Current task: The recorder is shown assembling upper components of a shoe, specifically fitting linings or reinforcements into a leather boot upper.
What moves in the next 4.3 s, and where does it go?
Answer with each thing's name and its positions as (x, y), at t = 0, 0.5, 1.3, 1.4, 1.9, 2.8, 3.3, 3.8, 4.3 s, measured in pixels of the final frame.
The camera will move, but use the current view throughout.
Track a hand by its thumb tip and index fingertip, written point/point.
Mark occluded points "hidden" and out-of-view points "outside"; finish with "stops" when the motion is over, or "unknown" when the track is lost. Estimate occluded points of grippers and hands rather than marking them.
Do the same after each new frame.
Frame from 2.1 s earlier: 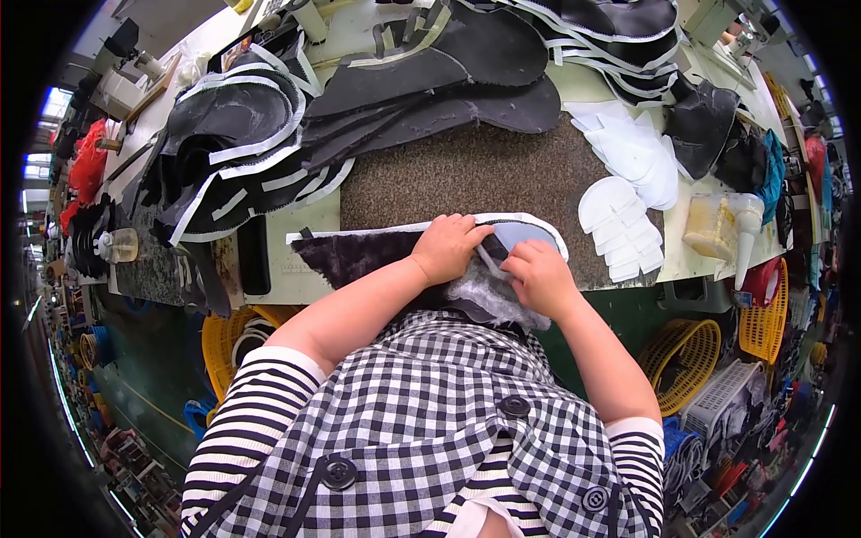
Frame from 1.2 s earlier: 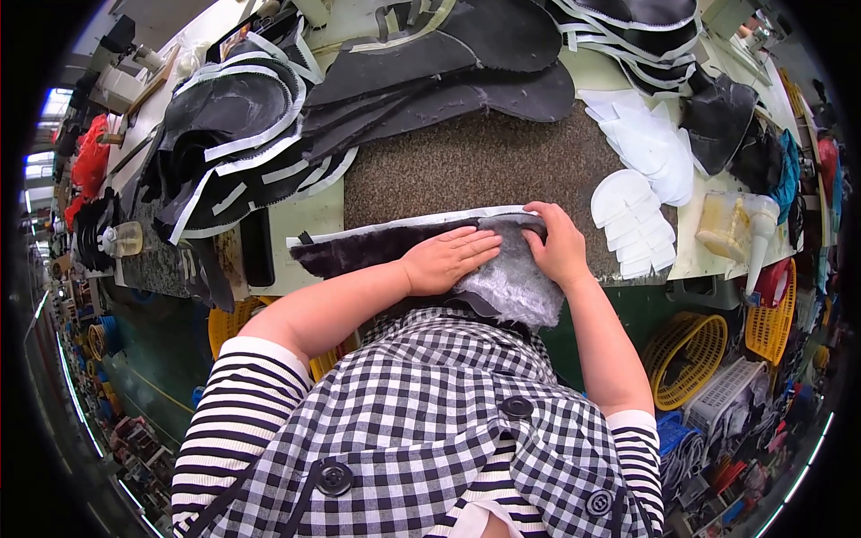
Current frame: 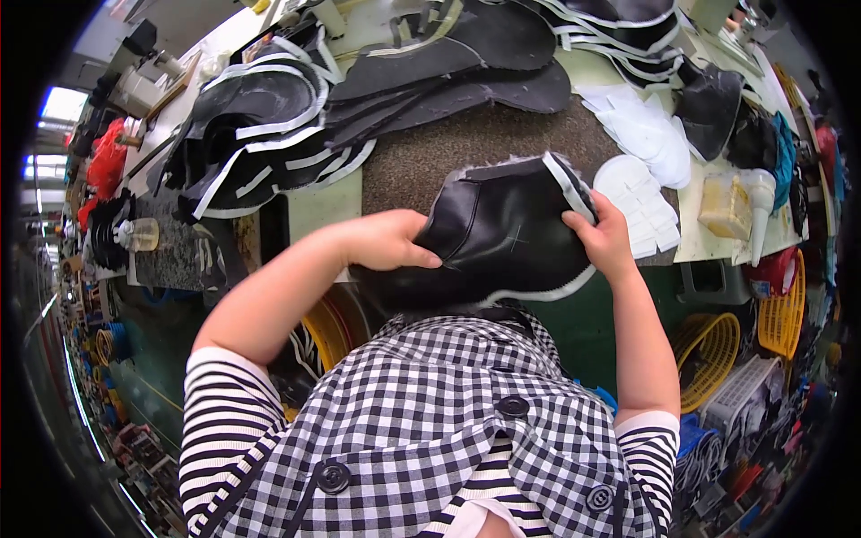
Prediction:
black leather boot upper with fur lining: (487, 242) (461, 233) (467, 225) (466, 226) (468, 227) (464, 228) (464, 228) (461, 247) (465, 242)
left hand: (442, 262)/(453, 248) (436, 248)/(426, 237) (443, 211)/(432, 225) (446, 233)/(431, 235) (442, 229)/(432, 235) (431, 255)/(428, 241) (440, 252)/(428, 242) (430, 264)/(428, 247) (478, 171)/(468, 184)
right hand: (566, 217)/(568, 202) (504, 177)/(514, 162) (453, 253)/(454, 208) (454, 252)/(455, 208) unknown

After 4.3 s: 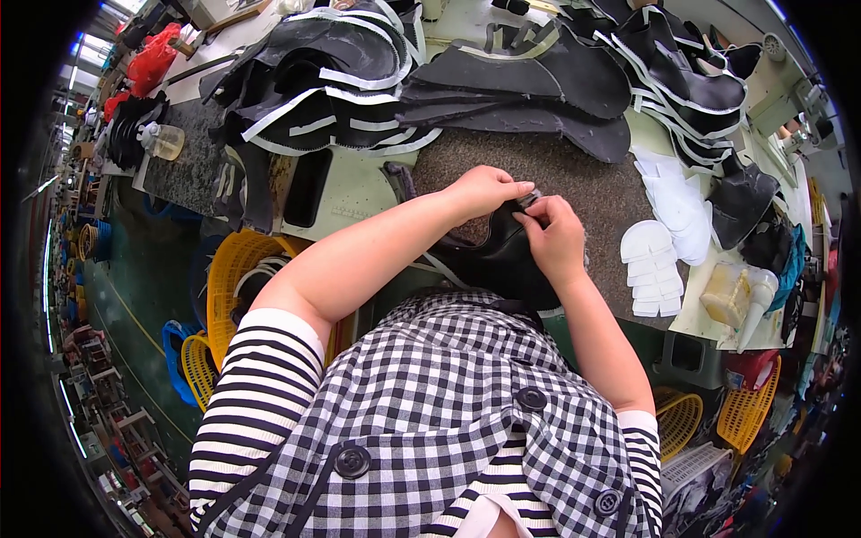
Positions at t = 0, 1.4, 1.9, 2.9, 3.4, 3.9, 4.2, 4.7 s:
black leather boot upper with fur lining: (498, 253) (510, 245) (499, 246) (513, 229) (512, 221) (535, 222) (536, 231) (521, 227)
left hand: (531, 193)/(516, 201) (503, 196)/(488, 188) (485, 225)/(461, 199) (475, 216)/(492, 192) (500, 198)/(489, 177) (519, 209)/(528, 186) (509, 208)/(524, 192) (507, 241)/(510, 199)
right hand: (521, 216)/(535, 214) (542, 314)/(540, 310) (548, 261)/(539, 240) (538, 194)/(533, 178) (547, 202)/(548, 181) (564, 212)/(553, 148) (560, 216)/(560, 178) (538, 218)/(556, 190)

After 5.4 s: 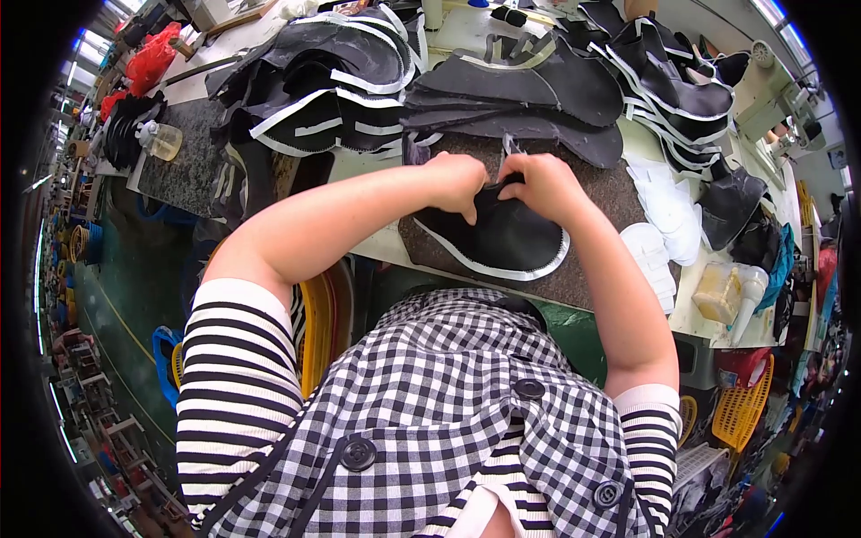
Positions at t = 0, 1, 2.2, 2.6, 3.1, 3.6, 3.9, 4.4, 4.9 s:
black leather boot upper with fur lining: (498, 223) (511, 223) (516, 206) (520, 219) (522, 217) (581, 201) (591, 201) (580, 200) (571, 218)
left hand: (470, 221)/(471, 198) (527, 186)/(507, 190) (476, 172)/(461, 181) (493, 175)/(483, 183) (490, 183)/(488, 171) (576, 169)/(574, 153) (588, 173)/(586, 155) (568, 156)/(575, 146) (573, 191)/(568, 163)
right hand: (507, 197)/(507, 177) (523, 208)/(538, 200) (514, 244)/(503, 236) (531, 200)/(527, 194) (527, 190)/(526, 172) (608, 178)/(610, 119) (617, 182)/(620, 144) (614, 181)/(617, 154) (598, 184)/(594, 158)

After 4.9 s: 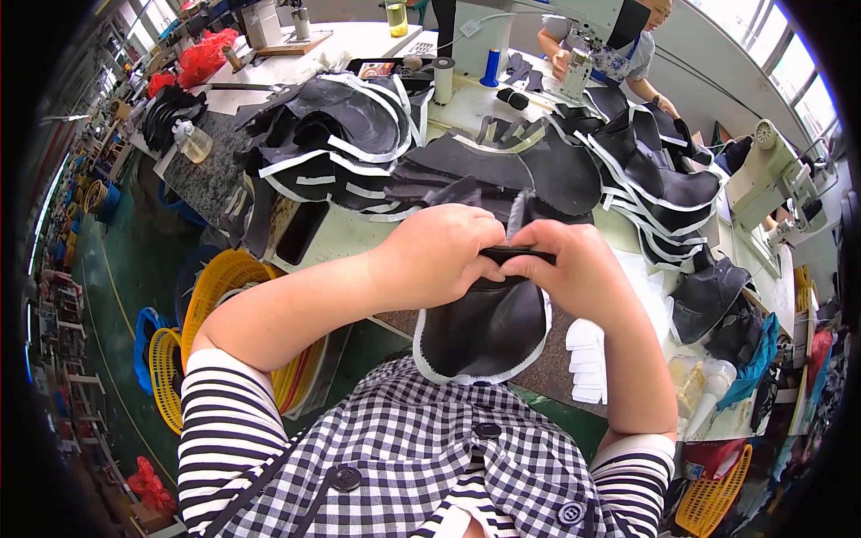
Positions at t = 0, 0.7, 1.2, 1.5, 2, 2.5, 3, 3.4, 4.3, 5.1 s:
black leather boot upper with fur lining: (484, 299) (490, 301) (493, 307) (504, 316) (538, 345) (531, 375) (532, 362) (527, 350) (509, 336) (517, 334)
left hand: (491, 275)/(490, 250) (489, 276)/(483, 246) (481, 261)/(484, 246) (482, 280)/(480, 260) (507, 221)/(496, 246) (547, 244)/(532, 265) (552, 297)/(550, 291) (547, 291)/(546, 285) (509, 316)/(510, 294) (522, 292)/(535, 289)
right hand: (515, 271)/(518, 248) (502, 241)/(513, 224) (511, 260)/(515, 255) (510, 261)/(522, 247) (526, 278)/(546, 261) (547, 298)/(570, 287) (571, 311)/(590, 315) (576, 299)/(593, 307) (552, 284)/(571, 277) (561, 311)/(579, 272)

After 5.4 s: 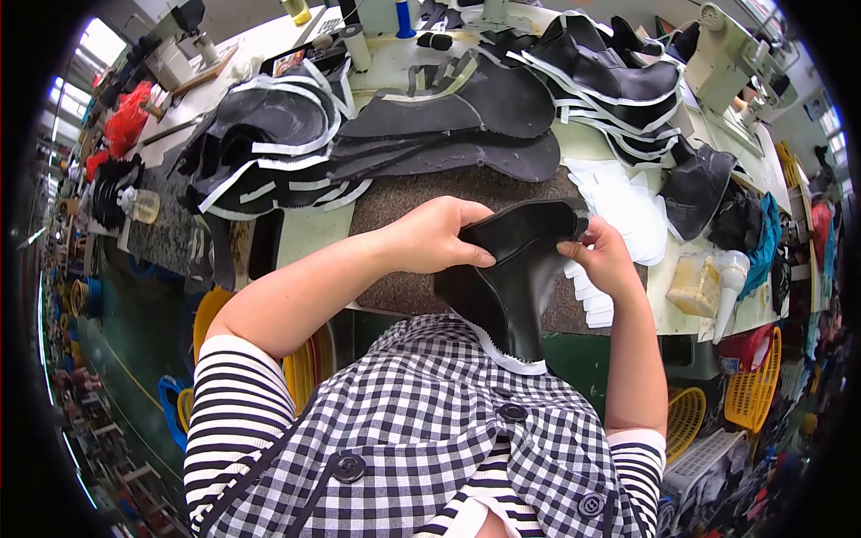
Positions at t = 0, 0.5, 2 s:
black leather boot upper with fur lining: (509, 280) (516, 280) (460, 252)
left hand: (486, 267)/(501, 242) (527, 257)/(508, 241) (438, 334)/(457, 306)
right hand: (559, 250)/(559, 229) (542, 208)/(541, 198) (492, 205)/(504, 200)

